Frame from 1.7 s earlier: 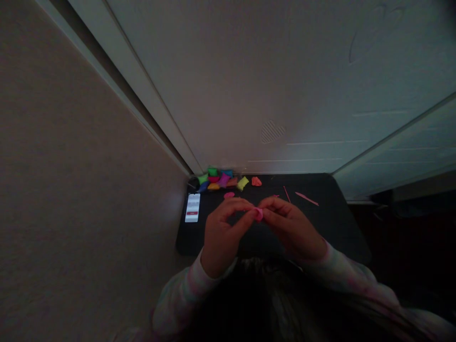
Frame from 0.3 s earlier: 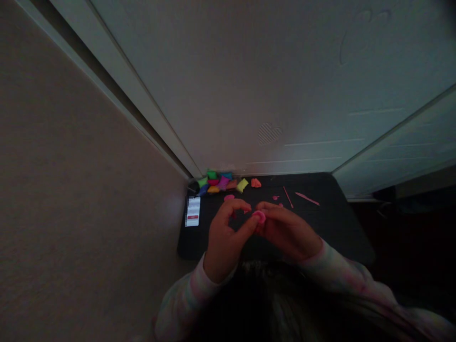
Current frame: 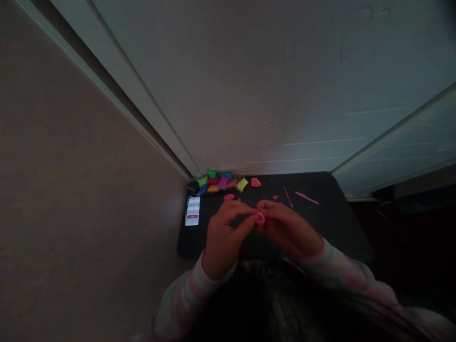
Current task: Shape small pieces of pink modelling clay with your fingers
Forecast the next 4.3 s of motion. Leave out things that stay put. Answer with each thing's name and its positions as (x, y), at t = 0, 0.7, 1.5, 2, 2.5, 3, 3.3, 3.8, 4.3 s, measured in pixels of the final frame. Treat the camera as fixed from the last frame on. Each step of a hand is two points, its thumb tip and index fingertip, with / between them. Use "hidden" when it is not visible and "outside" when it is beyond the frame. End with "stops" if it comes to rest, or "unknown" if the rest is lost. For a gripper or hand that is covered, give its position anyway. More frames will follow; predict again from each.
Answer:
left hand: (257, 215)/(260, 217) (252, 213)/(252, 212) (252, 218)/(250, 218) (257, 222)/(257, 219) (259, 227)/(253, 222) (259, 225)/(255, 217) (262, 227)/(256, 221) (259, 224)/(254, 218) (259, 224)/(252, 220)
right hand: (258, 212)/(262, 216) (258, 212)/(253, 206) (256, 219)/(253, 218) (258, 221)/(257, 224) (260, 231)/(251, 225) (261, 231)/(255, 226) (261, 231)/(261, 231) (263, 225)/(259, 227) (262, 225)/(254, 224)

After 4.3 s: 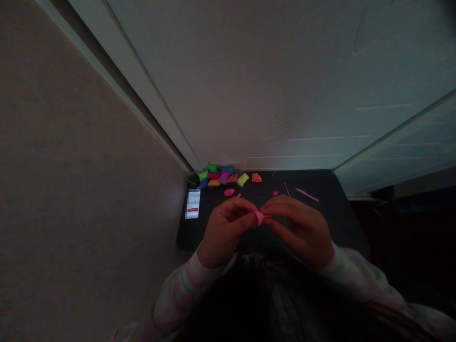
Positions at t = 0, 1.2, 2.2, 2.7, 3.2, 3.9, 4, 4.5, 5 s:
small pink clay piece: (259, 218) (264, 220) (263, 227) (263, 226) (263, 225) (261, 223) (258, 222) stops
left hand: (262, 217)/(255, 212) (264, 219)/(258, 214) (261, 227)/(263, 221) (260, 227)/(261, 223) (264, 227)/(260, 215) (261, 223)/(257, 218) (259, 220)/(255, 216) stops
right hand: (265, 218)/(257, 216) (264, 221)/(261, 220) (261, 237)/(260, 227) (261, 236)/(260, 221) (263, 227)/(260, 225) (267, 223)/(262, 221) (265, 227)/(260, 215) (262, 224)/(258, 221) (263, 226)/(258, 221)

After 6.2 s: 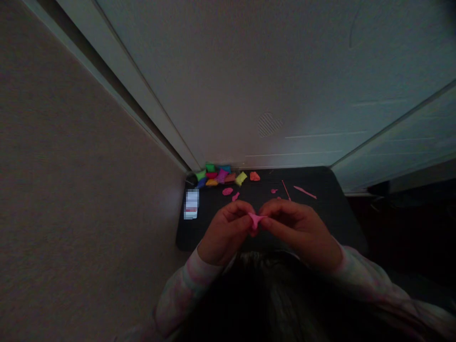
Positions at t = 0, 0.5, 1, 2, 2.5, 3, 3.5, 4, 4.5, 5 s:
small pink clay piece: (255, 220) (251, 215) (255, 215) (258, 224) (259, 226) (256, 204) (253, 201) (253, 202) (251, 200) (251, 199)
left hand: (254, 219)/(253, 214) (250, 214)/(250, 211) (255, 217)/(252, 210) (262, 225)/(255, 219) (263, 226)/(256, 220) (251, 209)/(251, 197) (250, 212)/(260, 208) (248, 209)/(254, 206) (247, 205)/(244, 204) (247, 204)/(248, 206)
right hand: (258, 223)/(258, 225) (258, 224)/(255, 212) (263, 219)/(257, 217) (260, 228)/(256, 227) (261, 228)/(255, 223) (257, 213)/(254, 207) (258, 211)/(253, 206) (256, 211)/(252, 206) (254, 207)/(252, 202) (252, 205)/(254, 202)

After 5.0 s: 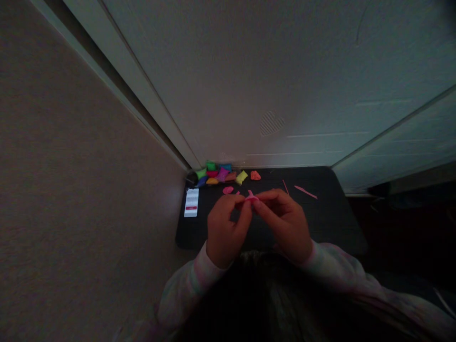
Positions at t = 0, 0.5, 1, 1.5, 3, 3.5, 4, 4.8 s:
left hand: (248, 203)/(249, 204) (248, 207)/(251, 207) (243, 208)/(248, 204) (245, 208)/(251, 204) (250, 206)/(251, 205) (251, 208)/(252, 209) (248, 207)/(250, 207) (247, 206)/(247, 221)
right hand: (252, 204)/(254, 201) (256, 210)/(254, 205) (256, 210)/(252, 208) (257, 209)/(253, 207) (257, 205)/(251, 203) (255, 207)/(250, 206) (253, 206)/(251, 211) (261, 208)/(252, 209)

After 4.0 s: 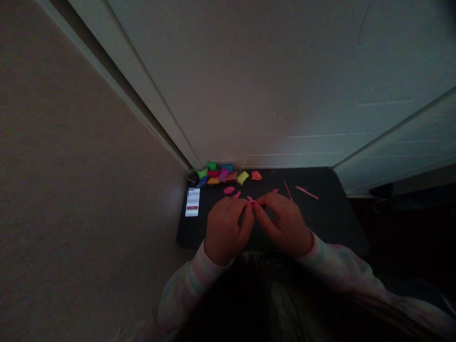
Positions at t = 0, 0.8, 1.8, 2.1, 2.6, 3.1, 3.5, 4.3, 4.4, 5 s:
left hand: (250, 208)/(252, 208) (249, 206)/(249, 221) (250, 208)/(253, 203) (251, 205)/(254, 202) (251, 207)/(254, 202) (250, 205)/(254, 201) (248, 203)/(250, 200) (248, 205)/(247, 200) stops
right hand: (255, 206)/(253, 211) (263, 209)/(254, 210) (256, 207)/(253, 204) (256, 206)/(253, 205) (256, 205)/(254, 202) (256, 206)/(254, 203) (256, 207)/(251, 200) (256, 205)/(255, 204) stops

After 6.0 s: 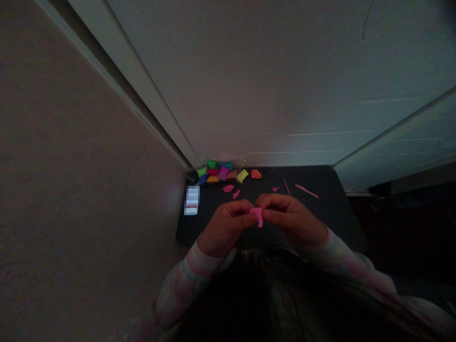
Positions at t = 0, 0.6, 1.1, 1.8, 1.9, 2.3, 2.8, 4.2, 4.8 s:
small pink clay piece: (257, 215) (258, 212) (254, 202) (257, 204) (258, 204) (260, 207) (262, 207) (257, 205) (255, 204)
left hand: (263, 216)/(259, 220) (257, 208)/(258, 211) (254, 211)/(253, 199) (255, 211)/(259, 206) (256, 210)/(260, 205) (255, 214)/(263, 208) (256, 214)/(263, 208) (257, 211)/(261, 206) (253, 207)/(255, 203)
right hand: (259, 214)/(261, 216) (264, 212)/(261, 214) (260, 208)/(257, 206) (260, 205)/(258, 211) (264, 201)/(261, 213) (261, 201)/(259, 211) (264, 194)/(265, 215) (259, 198)/(260, 210) (260, 198)/(256, 208)

